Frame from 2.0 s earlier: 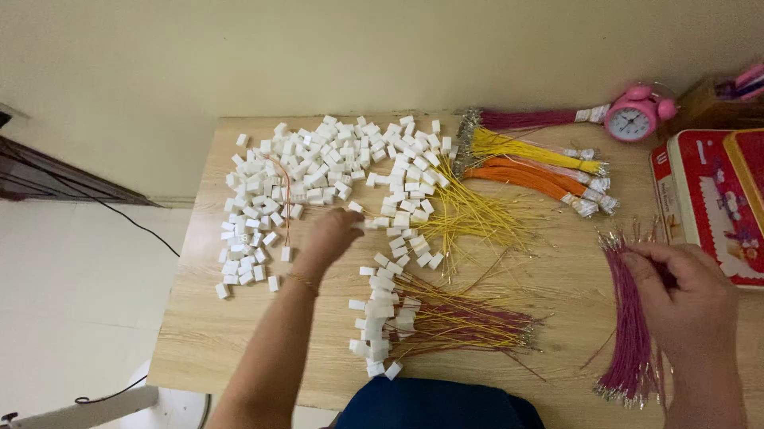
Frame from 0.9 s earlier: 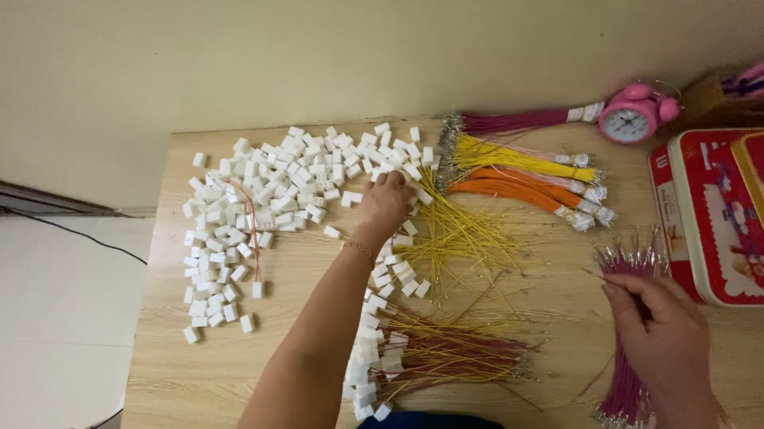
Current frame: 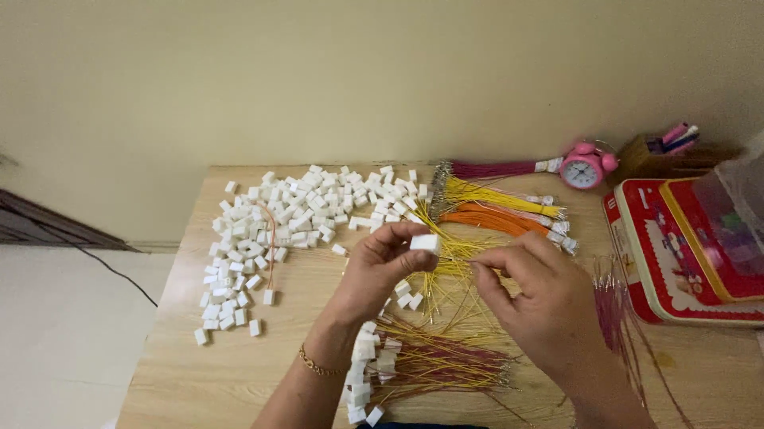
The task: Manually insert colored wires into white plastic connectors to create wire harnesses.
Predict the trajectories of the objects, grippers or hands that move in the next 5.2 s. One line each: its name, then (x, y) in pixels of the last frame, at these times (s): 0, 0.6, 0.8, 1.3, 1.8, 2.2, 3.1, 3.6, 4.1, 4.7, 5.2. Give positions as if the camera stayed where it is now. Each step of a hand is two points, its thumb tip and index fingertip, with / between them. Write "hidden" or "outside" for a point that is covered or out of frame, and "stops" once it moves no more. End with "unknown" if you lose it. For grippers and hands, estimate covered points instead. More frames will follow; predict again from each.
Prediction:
white connector with yellow wire: (425, 244) (412, 268) (414, 271) (419, 276) (431, 285) (427, 287) (426, 283) (365, 333) hidden hidden hidden
purple wire with metal terminals: (474, 263) (449, 276) (446, 278) (451, 286) (450, 297) (444, 294) (444, 291) (423, 337) hidden hidden hidden
white connector with yellow wire: hidden hidden hidden hidden hidden hidden hidden hidden (412, 236) (433, 228) (372, 216)
left hand: (423, 256)/(426, 233) (398, 271)/(410, 249) (398, 272)/(412, 252) (403, 275)/(418, 255) (417, 283)/(429, 263) (418, 285)/(427, 266) (417, 284)/(424, 264) (369, 342)/(372, 332) (413, 242)/(417, 234) (433, 232)/(433, 223) (371, 224)/(376, 207)
right hand: (483, 273)/(485, 265) (467, 283)/(465, 285) (463, 284)/(466, 286) (467, 288)/(465, 288) (464, 282)/(463, 299) (455, 283)/(457, 299) (446, 288)/(450, 293) (442, 346)/(436, 345) (588, 307)/(591, 302) (599, 287)/(602, 285) (608, 293)/(613, 298)

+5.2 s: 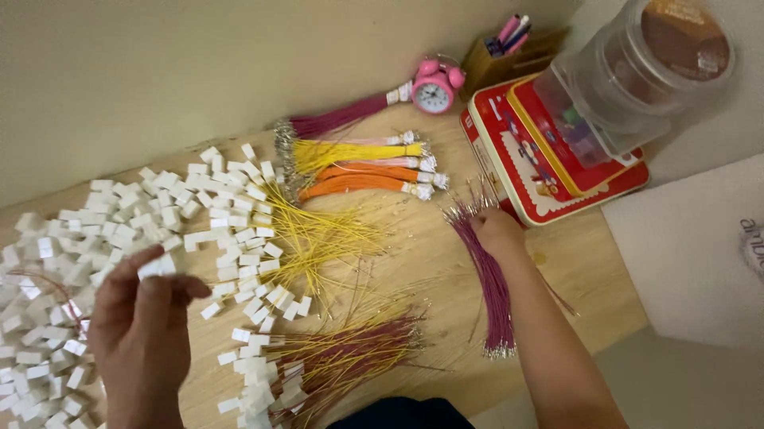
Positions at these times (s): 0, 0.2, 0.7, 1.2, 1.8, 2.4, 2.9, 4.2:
white connector with yellow wire: (158, 268) (161, 302) (174, 321) (251, 322) (308, 369) (292, 370) (269, 361) (272, 370)
purple wire with metal terminals: hidden hidden (517, 251) (467, 231) (318, 379) (314, 367) (305, 374) (295, 380)
left hand: (161, 280)/(158, 254) (158, 314)/(157, 293) (168, 333)/(169, 305) (240, 335)/(244, 301) (296, 369)/(308, 354) (278, 367)/(293, 355) (241, 361)/(265, 331) (247, 367)/(271, 344)
right hand: (473, 222)/(479, 223) (469, 225)/(478, 227) (515, 202)/(507, 187) (461, 237)/(458, 223) (318, 389)/(320, 386) (323, 378)/(320, 369) (323, 381)/(318, 377) (307, 386)/(302, 386)

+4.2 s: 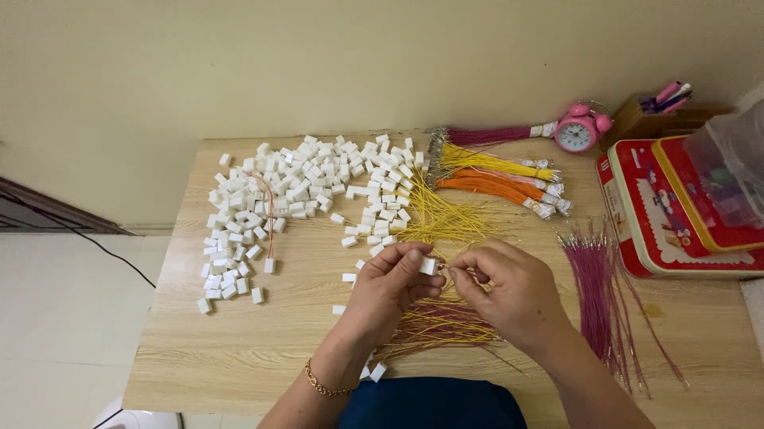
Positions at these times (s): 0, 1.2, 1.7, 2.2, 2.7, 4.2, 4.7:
purple wire with metal terminals: (451, 268) (455, 267) (449, 265) (442, 262) (431, 261) hidden hidden
left hand: (415, 254)/(430, 250) (417, 253)/(435, 240) (419, 256)/(431, 248) (413, 252)/(424, 245) (402, 258)/(409, 248) (393, 193)/(395, 181) (398, 170)/(400, 156)
right hand: (457, 276)/(455, 273) (462, 276)/(461, 272) (451, 268)/(457, 275) (446, 269)/(447, 272) (437, 263)/(436, 258) (603, 272)/(603, 268) (591, 259)/(594, 256)

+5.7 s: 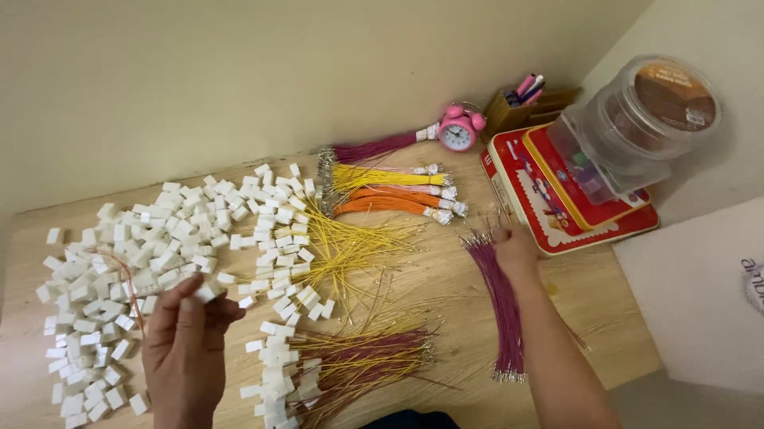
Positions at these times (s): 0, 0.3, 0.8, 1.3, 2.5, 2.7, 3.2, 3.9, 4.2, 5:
white connector with yellow wire: (209, 290) (228, 299) (323, 319) (322, 323) (328, 340) (326, 343) (323, 340) (323, 335) (317, 334) (318, 341)
purple wire with metal terminals: (504, 229) (595, 187) (373, 312) (356, 335) (346, 347) (344, 343) (342, 345) (337, 343) stops
left hand: (190, 302)/(200, 281) (221, 316)/(208, 274) (313, 329)/(316, 308) (307, 332)/(317, 303) (319, 346)/(322, 325) (314, 348)/(318, 326) (314, 347)/(316, 325) (313, 338)/(315, 316) (308, 338)/(309, 316) (309, 347)/(310, 327)
right hand: (500, 244)/(494, 243) (604, 193)/(603, 183) (384, 324)/(378, 307) (370, 340)/(367, 334) (354, 344)/(355, 345) (352, 346)/(355, 346) (353, 350)/(352, 349) (339, 340)/(344, 348) (339, 342)/(341, 350) (343, 352)/(342, 355)

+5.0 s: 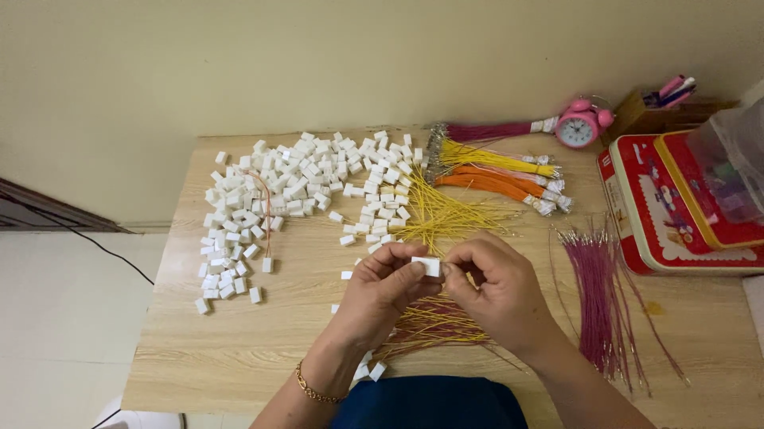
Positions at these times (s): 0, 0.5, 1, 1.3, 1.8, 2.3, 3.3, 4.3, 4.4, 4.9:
white connector with yellow wire: (426, 267) (398, 283) hidden hidden hidden hidden hidden hidden hidden hidden
purple wire with metal terminals: (445, 265) (446, 297) hidden hidden hidden hidden hidden hidden hidden hidden
white connector with yellow wire: hidden hidden hidden hidden (381, 184) (394, 147) (365, 158) (331, 162) (340, 163) (346, 147)
purple wire with metal terminals: hidden hidden hidden hidden (636, 229) (590, 189) (544, 220) (541, 230) (536, 232) (535, 235)
left hand: (418, 269)/(422, 254) (390, 288)/(396, 276) (375, 303)/(374, 291) (363, 217)/(362, 208) (386, 189)/(382, 186) (394, 151)/(396, 138) (361, 165)/(370, 158) (336, 166)/(338, 157) (347, 171)/(349, 162) (357, 160)/(358, 151)
right hand: (449, 276)/(448, 276) (441, 303)/(442, 299) (560, 247)/(566, 253) (557, 242)/(565, 253) (646, 234)/(644, 230) (600, 200)/(604, 193) (556, 230)/(555, 224) (552, 242)/(553, 234) (548, 245)/(547, 234) (546, 246)/(546, 241)

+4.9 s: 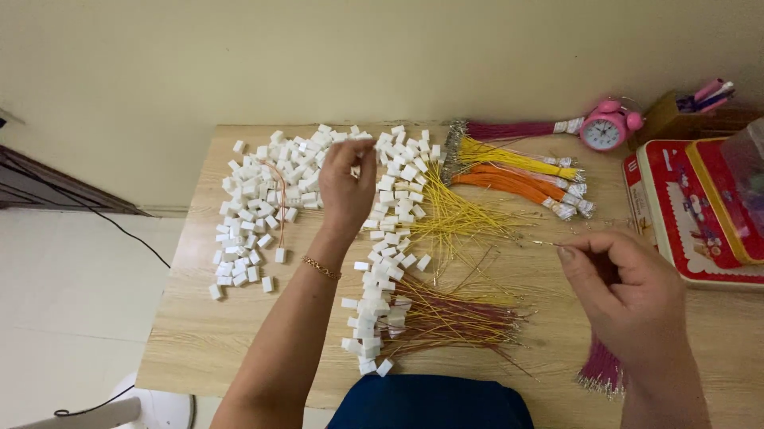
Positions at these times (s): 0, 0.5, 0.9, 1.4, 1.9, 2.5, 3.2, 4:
white connector with yellow wire: (361, 139) (420, 192) (438, 227) (444, 230) (446, 237) (448, 246) stops
purple wire with metal terminals: (555, 244) (538, 241) (486, 233) (477, 238) (477, 245) (468, 247) (461, 241) (466, 246)
left hand: (372, 153)/(373, 144) (414, 191)/(420, 177) (422, 224)/(429, 210) (426, 227)/(432, 214) (431, 233)/(437, 222) (441, 247)/(442, 233) (433, 239)/(434, 226) (433, 248)/(435, 232)
right hand: (566, 257)/(568, 251) (549, 255)/(547, 246) (496, 242)/(496, 236) (490, 247)/(487, 239) (491, 248)/(487, 244) (478, 241)/(476, 244) (469, 245)/(468, 249) (470, 256)/(469, 254)

